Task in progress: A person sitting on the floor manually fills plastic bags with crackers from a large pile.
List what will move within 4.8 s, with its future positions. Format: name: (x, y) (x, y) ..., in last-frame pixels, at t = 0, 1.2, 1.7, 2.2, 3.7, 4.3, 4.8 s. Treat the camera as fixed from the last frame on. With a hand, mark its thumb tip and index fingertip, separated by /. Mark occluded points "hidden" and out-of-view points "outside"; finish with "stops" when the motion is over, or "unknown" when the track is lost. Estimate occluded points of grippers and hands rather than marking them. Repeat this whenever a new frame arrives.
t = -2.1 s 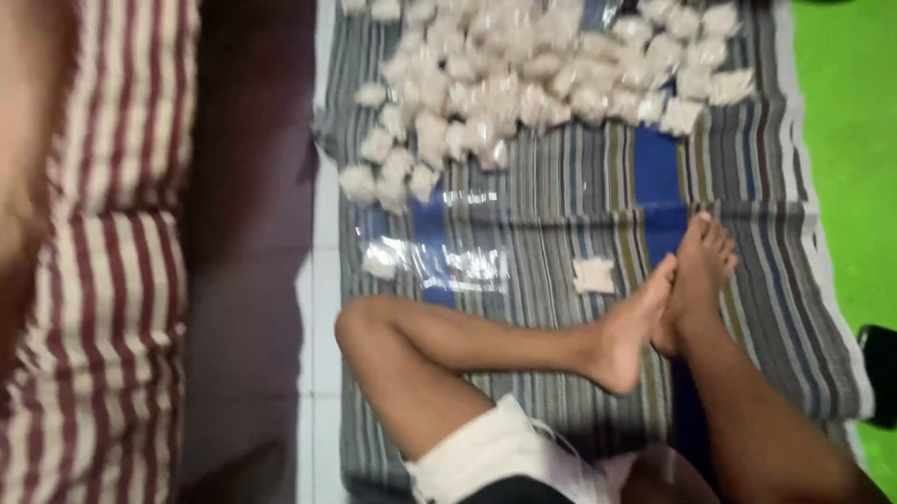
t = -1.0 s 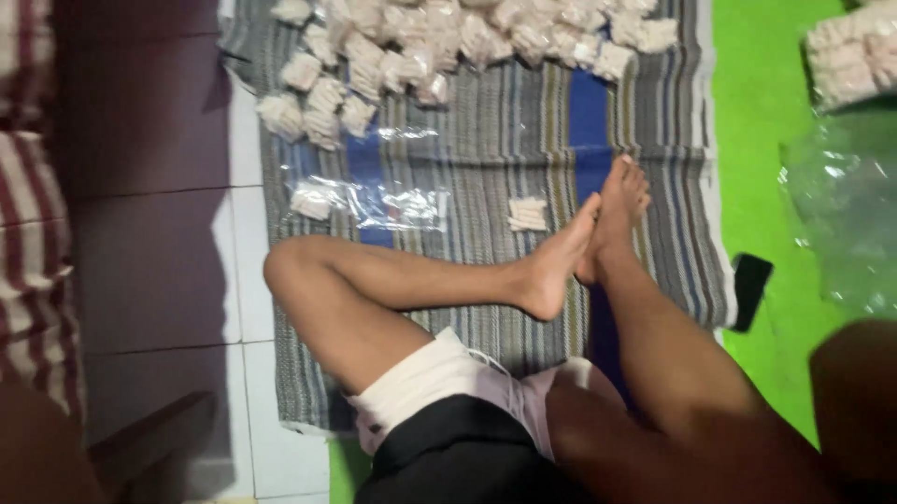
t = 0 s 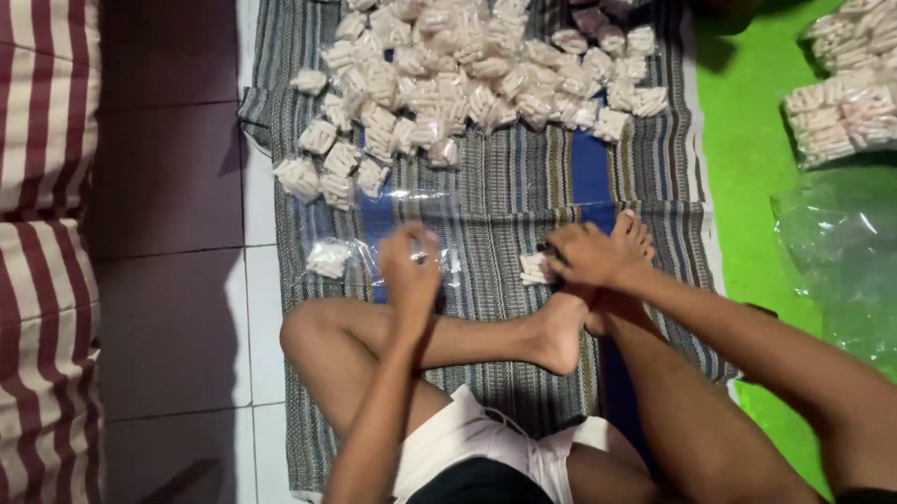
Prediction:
clear plastic bag: (381, 260) (446, 269) (472, 280) (479, 272) (580, 262) (585, 272) (567, 273)
small cracker packet: (537, 267) (448, 268) (442, 270) (452, 253) (567, 282) (567, 275) (526, 260)
left hand: (430, 234)/(422, 231) (526, 284)/(524, 277) (423, 262)/(393, 254) (407, 283)/(410, 252) (534, 242)/(507, 207) (548, 252)/(480, 195) (521, 244)/(493, 212)
right hand: (550, 262)/(546, 240) (470, 275)/(457, 257) (449, 278)/(446, 252) (466, 269)/(458, 239) (527, 267)/(523, 222) (531, 262)/(529, 221) (523, 272)/(517, 233)

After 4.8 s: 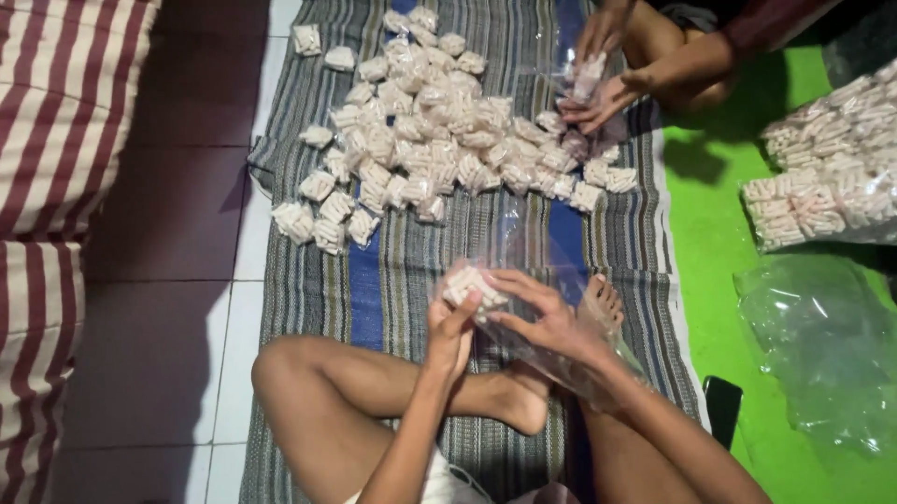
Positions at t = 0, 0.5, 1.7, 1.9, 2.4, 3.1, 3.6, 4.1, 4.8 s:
clear plastic bag: (526, 316) (518, 322) (484, 326) (484, 330) (442, 309) (395, 299) (406, 317) (400, 313) (438, 291)
small cracker packet: (471, 288) (461, 295) (423, 307) (424, 307) (364, 293) (315, 301) (333, 305) (325, 307) (365, 299)
small cracker packet: hidden hidden hidden hidden hidden hidden (447, 218) (495, 245) (524, 303)
small cracker packet: (430, 209) (430, 209) (430, 209) (430, 209) (430, 209) (430, 209) (444, 233) (485, 265) (485, 265)
left hand: (486, 291)/(465, 264) (487, 301)/(466, 276) (431, 295)/(431, 292) (440, 294)/(435, 293) (377, 285)/(367, 281) (302, 292)/(311, 285) (329, 295)/(336, 285) (320, 295)/(324, 288) (347, 289)/(360, 284)
right hand: (491, 318)/(485, 283) (488, 324)/(477, 288) (449, 326)/(442, 298) (453, 314)/(447, 303) (449, 327)/(437, 288) (503, 293)/(501, 285) (455, 247)/(447, 215) (493, 259)/(496, 249) (522, 313)/(518, 291)

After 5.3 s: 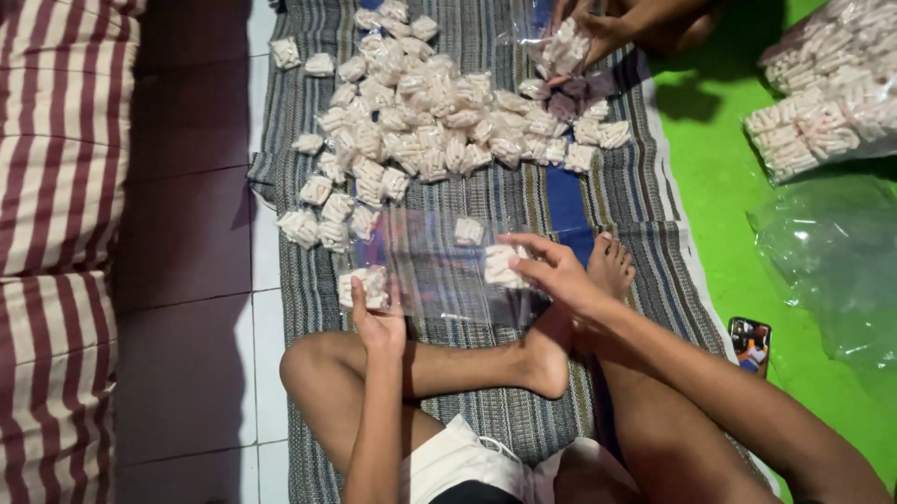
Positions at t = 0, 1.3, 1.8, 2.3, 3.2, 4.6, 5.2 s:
clear plastic bag: (437, 273) (536, 337) (511, 334) (460, 313) (424, 304) (443, 291) (441, 294)
small cracker packet: (364, 288) (462, 361) (457, 356) (406, 338) (398, 337) (404, 329) (406, 332)
small cracker packet: (506, 266) (451, 318) (437, 323) (388, 309) (374, 309) (380, 306) (382, 310)
small cracker packet: (468, 231) (468, 231) (468, 231) (468, 231) (465, 262) (504, 279) (487, 264)
left hand: (348, 280)/(358, 276) (448, 329)/(458, 305) (436, 315)/(440, 315) (391, 299)/(396, 302) (347, 297)/(380, 288) (368, 297)/(383, 288) (371, 303)/(387, 301)
right hand: (508, 265)/(501, 239) (470, 321)/(454, 298) (477, 329)/(449, 313) (482, 315)/(463, 318) (462, 265)/(475, 249) (510, 272)/(495, 263) (497, 254)/(477, 248)

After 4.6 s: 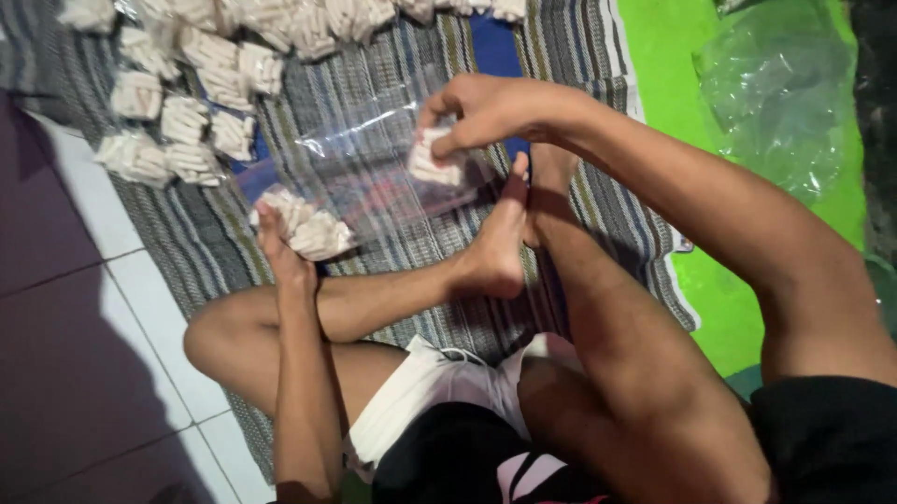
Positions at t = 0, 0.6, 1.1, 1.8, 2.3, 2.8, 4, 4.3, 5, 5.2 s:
clear plastic bag: (362, 179) (359, 183) (357, 170) (434, 185) (450, 208) (458, 227) (451, 243) (466, 220) (449, 221) (441, 211)
small cracker packet: (322, 235) (325, 238) (327, 239) (378, 243) hidden hidden hidden hidden hidden hidden
small cracker packet: (437, 157) (407, 146) (447, 63) (341, 204) (349, 221) (364, 234) (353, 229) (366, 222) (352, 224) (352, 216)
left hand: (262, 206)/(280, 186) (269, 211)/(290, 203) (260, 215)/(286, 192) (334, 215)/(349, 196) (378, 215)/(366, 193) (401, 232)/(379, 197) (378, 244)/(364, 204) (402, 242)/(388, 206) (393, 232)/(370, 191) (390, 233)/(366, 190)
right hand: (447, 154)/(425, 141) (430, 135)/(400, 128) (468, 79)/(450, 37) (377, 204)/(348, 173) (384, 230)/(350, 206) (405, 253)/(368, 229) (393, 236)/(360, 217) (396, 231)/(373, 220) (402, 231)/(352, 221) (397, 219)/(357, 179)

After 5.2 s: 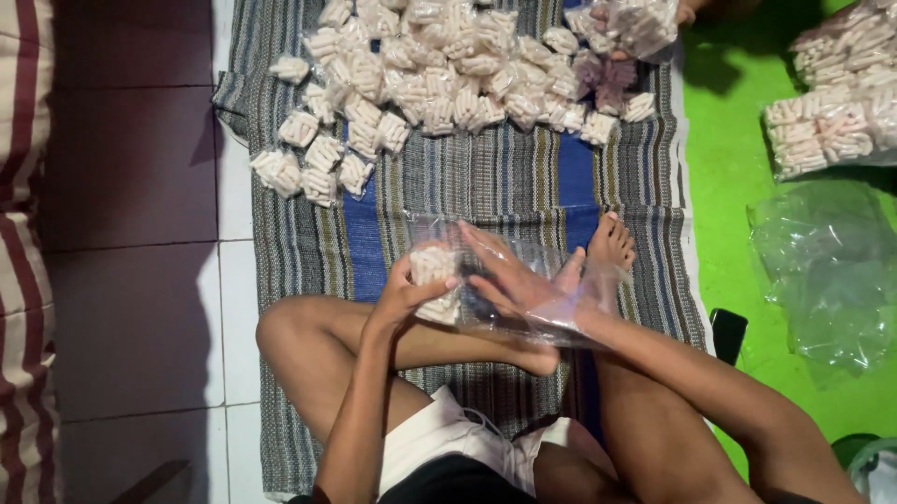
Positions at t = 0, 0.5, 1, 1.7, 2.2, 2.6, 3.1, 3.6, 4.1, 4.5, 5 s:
clear plastic bag: (512, 283) (503, 300) (510, 302) (398, 257) (324, 190) (336, 179) (352, 191) (388, 208) (399, 225) (467, 245) (508, 260)
small cracker packet: (433, 266) (425, 274) (433, 273) (321, 260) (299, 228) (307, 224) (313, 223) (331, 234) (341, 241) (397, 256) (421, 263)
small cracker packet: hidden hidden hidden hidden (498, 96) (480, 116) (519, 173) (491, 139) (459, 185) (435, 219) (462, 230)
left hand: (461, 289)/(449, 248) (447, 286)/(440, 261) (456, 277)/(452, 258) (319, 242)/(319, 238) (250, 219)/(288, 206) (257, 205)/(296, 196) (274, 203)/(307, 201) (299, 208)/(327, 204) (316, 218)/(343, 212) (386, 241)/(396, 234) (439, 268)/(432, 245)
right hand: (472, 279)/(453, 237) (477, 300)/(448, 266) (481, 303)/(452, 279) (490, 274)/(492, 216) (493, 145)/(478, 110) (482, 120)/(490, 114) (529, 178)/(529, 154) (494, 145)/(496, 118) (474, 181)/(468, 163) (456, 226)/(448, 194) (492, 244)/(484, 224)

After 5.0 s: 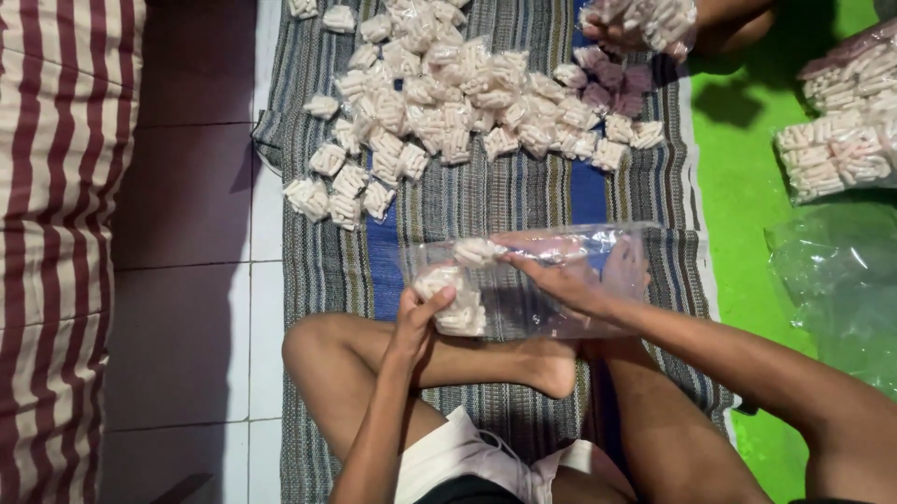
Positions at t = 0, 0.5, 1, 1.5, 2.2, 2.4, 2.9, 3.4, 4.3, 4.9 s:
clear plastic bag: (521, 280) (521, 286) (523, 296) (528, 299) (547, 299) (532, 289) (535, 298) (536, 303) (528, 314) (526, 336)
small cracker packet: (478, 252) (468, 270) (456, 294) (451, 288) (452, 278) (449, 276) (438, 302) (438, 285) (431, 283) (441, 308)
left hand: (458, 290)/(451, 272) (461, 297)/(444, 259) (455, 314)/(442, 274) (462, 320)/(447, 265) (450, 314)/(441, 258) (448, 301)/(435, 256) (469, 321)/(454, 272) (460, 294)/(448, 266) (451, 290)/(441, 257) (437, 304)/(444, 298)
right hand: (506, 263)/(497, 245) (498, 280)/(488, 258) (494, 301)/(478, 285) (483, 304)/(476, 283) (484, 291)/(480, 268) (473, 296)/(474, 256) (466, 308)/(453, 289) (477, 304)/(474, 297) (487, 327)/(454, 299) (486, 338)/(459, 317)

